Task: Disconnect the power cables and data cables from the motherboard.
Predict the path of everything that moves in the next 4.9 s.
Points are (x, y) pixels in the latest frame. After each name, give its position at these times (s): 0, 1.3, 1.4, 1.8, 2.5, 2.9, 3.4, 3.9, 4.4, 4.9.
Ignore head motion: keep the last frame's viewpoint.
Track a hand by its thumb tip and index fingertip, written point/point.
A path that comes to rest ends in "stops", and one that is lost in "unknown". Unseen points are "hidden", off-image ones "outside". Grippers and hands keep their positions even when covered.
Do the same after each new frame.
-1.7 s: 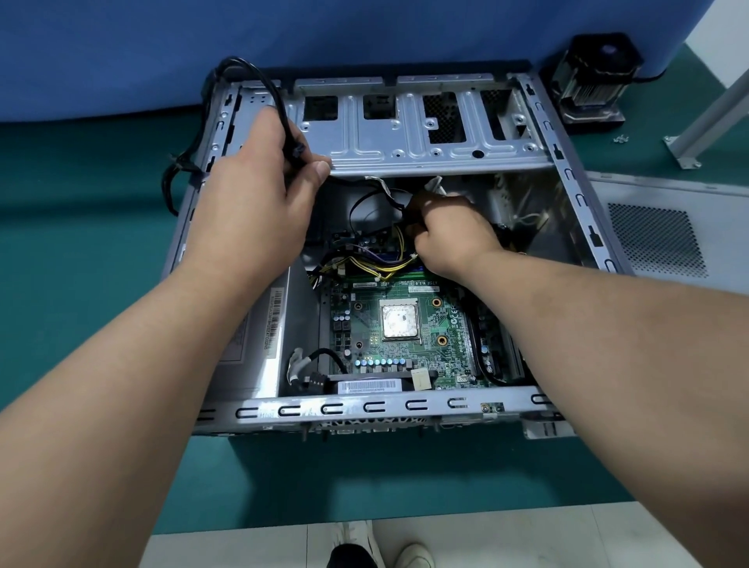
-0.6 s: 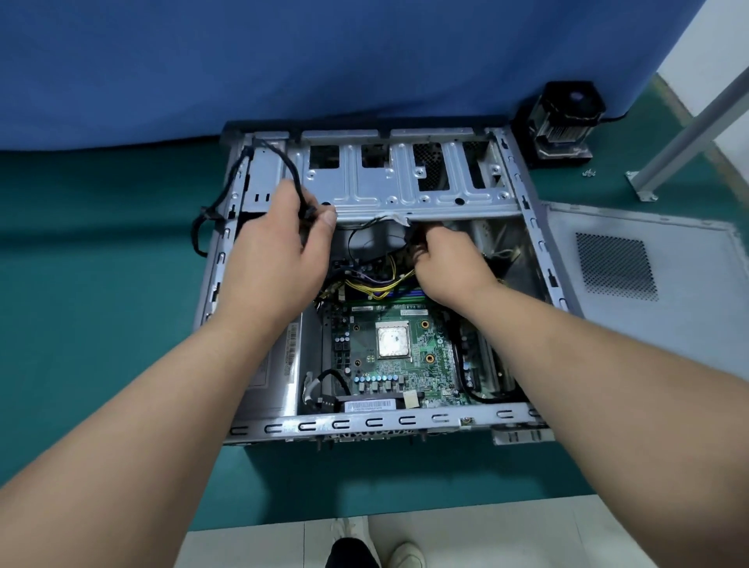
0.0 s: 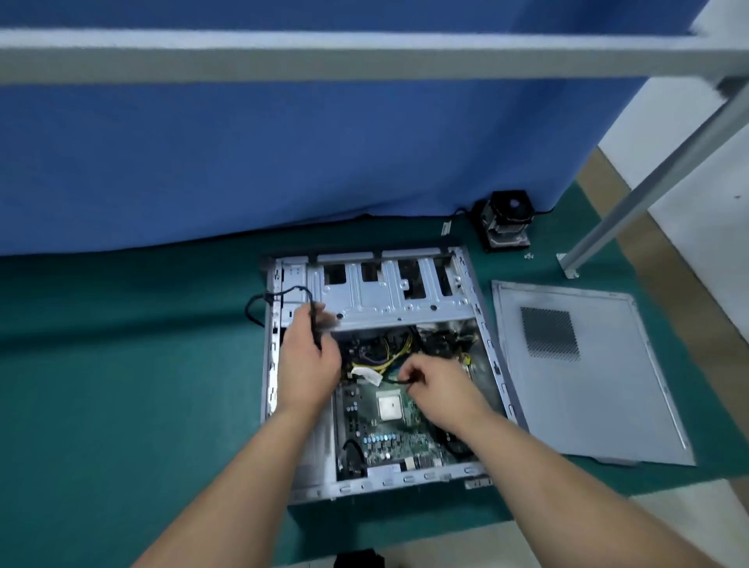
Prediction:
black SATA cable bundle: (310, 299) (285, 242) (296, 253) (315, 284) (373, 323) (374, 334) (379, 327) (382, 340) (378, 333) (393, 329)
left hand: (325, 335)/(332, 316) (242, 181)/(280, 189) (254, 198)/(290, 208) (280, 233)/(310, 245) (382, 272)/(378, 286) (391, 291)/(376, 292) (393, 362)/(362, 286) (398, 360)/(386, 314) (355, 274)/(359, 283) (350, 252)/(361, 286)
right hand: (412, 384)/(398, 383) (384, 315)/(370, 297) (397, 311)/(381, 296) (406, 292)/(394, 305) (386, 264)/(358, 282) (409, 249)/(353, 289) (361, 312)/(361, 310) (405, 301)/(406, 317) (408, 328)/(396, 341) (400, 336)/(411, 338)

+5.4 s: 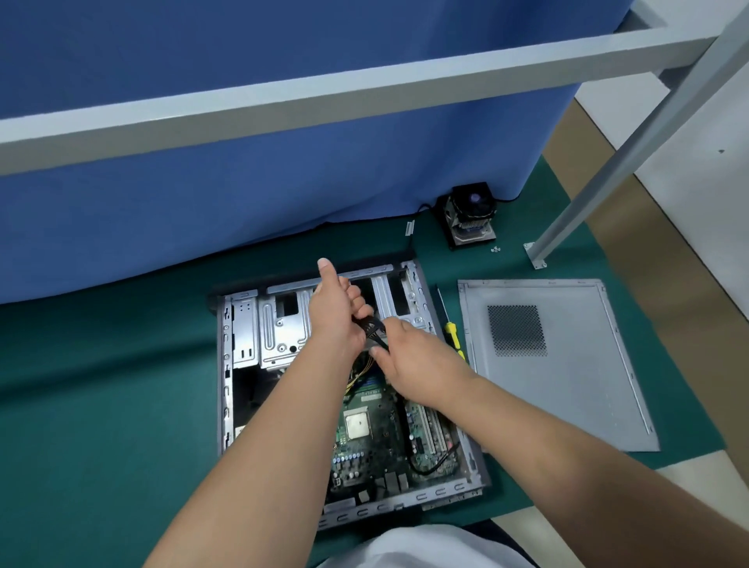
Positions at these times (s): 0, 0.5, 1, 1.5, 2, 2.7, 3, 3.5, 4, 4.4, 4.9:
black SATA cable bundle: (372, 329) (403, 251) (436, 220) (427, 225) (429, 233) (429, 233) (429, 233) (429, 233) hidden hidden hidden
left hand: (327, 259)/(344, 289) (368, 203)/(387, 223) (354, 250)/(344, 269) (351, 252)/(342, 272) (366, 271)/(362, 257) (308, 382)/(313, 346) (302, 380)/(309, 345) stops
right hand: (375, 343)/(386, 337) (431, 265)/(431, 268) (443, 235)/(451, 238) (432, 246)/(442, 248) (410, 273)/(420, 258) (393, 415)/(389, 374) (392, 426)/(390, 382) (373, 411)/(382, 389) (365, 361)/(361, 354) (355, 359)/(347, 346) (355, 355)/(348, 349)

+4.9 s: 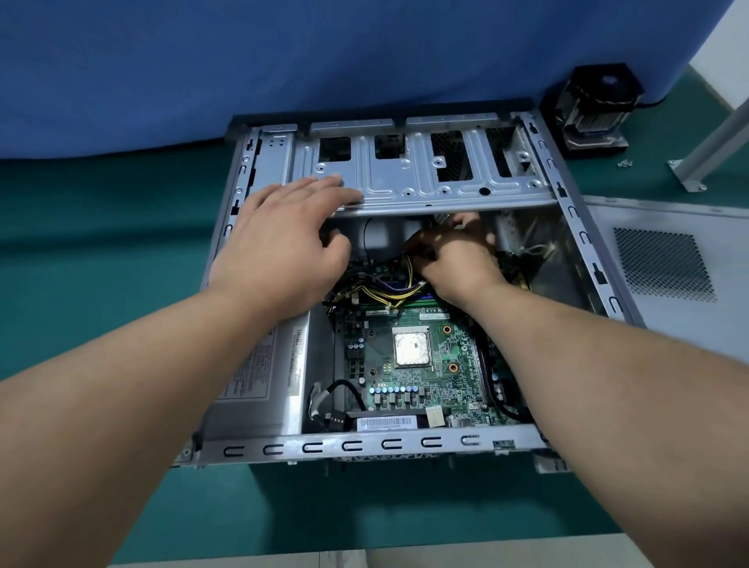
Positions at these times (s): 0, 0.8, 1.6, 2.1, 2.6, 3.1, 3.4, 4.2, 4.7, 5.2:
left hand: (338, 232)/(359, 188) (337, 232)/(358, 189) (335, 232)/(356, 189) (337, 234)/(359, 193) (368, 255)/(387, 234) (419, 375)/(455, 336) (408, 374)/(452, 339) (403, 363)/(453, 342) stops
right hand: (416, 259)/(408, 251) (419, 258)/(405, 248) (423, 258)/(403, 246) (426, 254)/(403, 236) (467, 268)/(454, 264) (452, 256)/(428, 241) (455, 254)/(436, 239) (457, 258)/(438, 242) (453, 259)/(443, 250) (461, 307)/(445, 285)

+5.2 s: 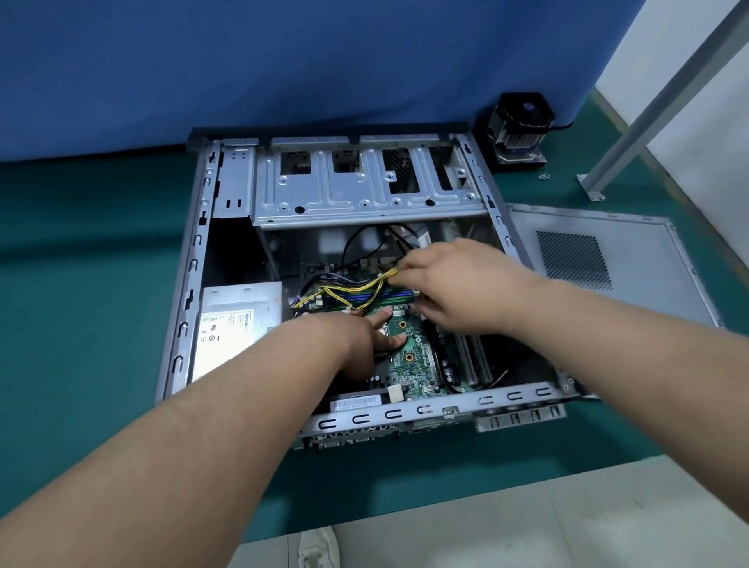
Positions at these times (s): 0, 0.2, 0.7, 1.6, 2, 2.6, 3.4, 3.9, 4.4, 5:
yellow power cable with white connector: (349, 292) (352, 288) (352, 288) (374, 282) (302, 248) (244, 209) (231, 210) (258, 198) (267, 203) (279, 195)
left hand: (363, 358)/(410, 336) (358, 357)/(410, 337) (376, 351)/(395, 342) (323, 299)/(343, 288) (289, 253)/(276, 261) (242, 224)/(236, 227) (257, 228)/(229, 213) (254, 227)/(245, 204) (247, 239)/(256, 190) (256, 241)/(281, 186)
right hand: (414, 303)/(400, 285) (419, 304)/(443, 305) (430, 287)/(461, 304) (430, 284)/(462, 301) (431, 280)/(462, 300) (351, 237)/(354, 222) (215, 150)/(217, 160) (262, 155)/(262, 159) (280, 163)/(271, 164) (331, 171)/(326, 170)

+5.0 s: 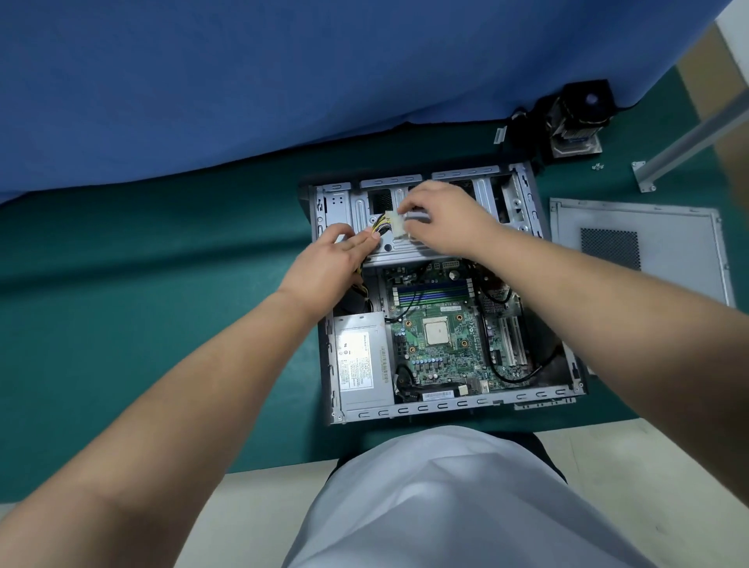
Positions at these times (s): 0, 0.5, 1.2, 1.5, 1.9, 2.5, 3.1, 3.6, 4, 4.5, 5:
yellow power cable with white connector: (371, 235) (377, 230) (372, 233) (372, 232) (372, 234) (373, 234) (374, 234) (375, 237) (378, 238) (362, 253) (362, 253)
thin black cable with white label: (410, 305) (410, 305) (407, 309) (406, 312) (403, 317) (403, 312) (417, 313) (417, 313) (417, 313) (421, 281) (437, 293)
left hand: (356, 272)/(373, 229) (358, 272)/(375, 230) (360, 277)/(367, 237) (360, 275)/(367, 234) (361, 275)/(368, 234) (362, 276)/(366, 234) (362, 278)/(368, 235) (366, 281)/(370, 237) (368, 279)/(372, 247) (434, 312)/(424, 298) (424, 321)/(457, 315)
right hand: (414, 222)/(407, 214) (448, 307)/(444, 301) (407, 295)/(407, 284) (404, 283)/(404, 282) (398, 283)/(395, 277) (398, 283)/(395, 278) (418, 314)/(409, 286) (499, 268)/(490, 260) (515, 266)/(504, 240) (521, 270)/(504, 238) (520, 269)/(504, 238)

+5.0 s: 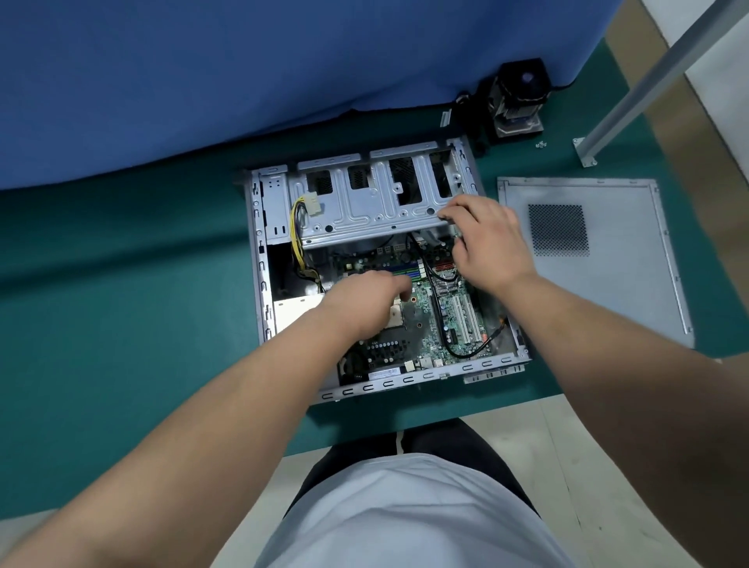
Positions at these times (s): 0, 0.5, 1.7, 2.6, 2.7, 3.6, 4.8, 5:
thin black cable with white label: (380, 271) (349, 258) (206, 246) (218, 256) stops
left hand: (370, 301)/(404, 293) (337, 261)/(346, 256) (169, 238)/(165, 235) (245, 241)/(242, 243) (244, 242)/(235, 233) (304, 259)/(309, 235) (395, 303)/(397, 283) (407, 293)/(398, 304)
right hand: (463, 242)/(444, 212) (402, 281)/(395, 228) (427, 205)/(433, 175) (442, 201)/(434, 181) (447, 201)/(438, 183) (367, 297)/(354, 274) (429, 310)/(416, 295) (430, 306)/(414, 297)

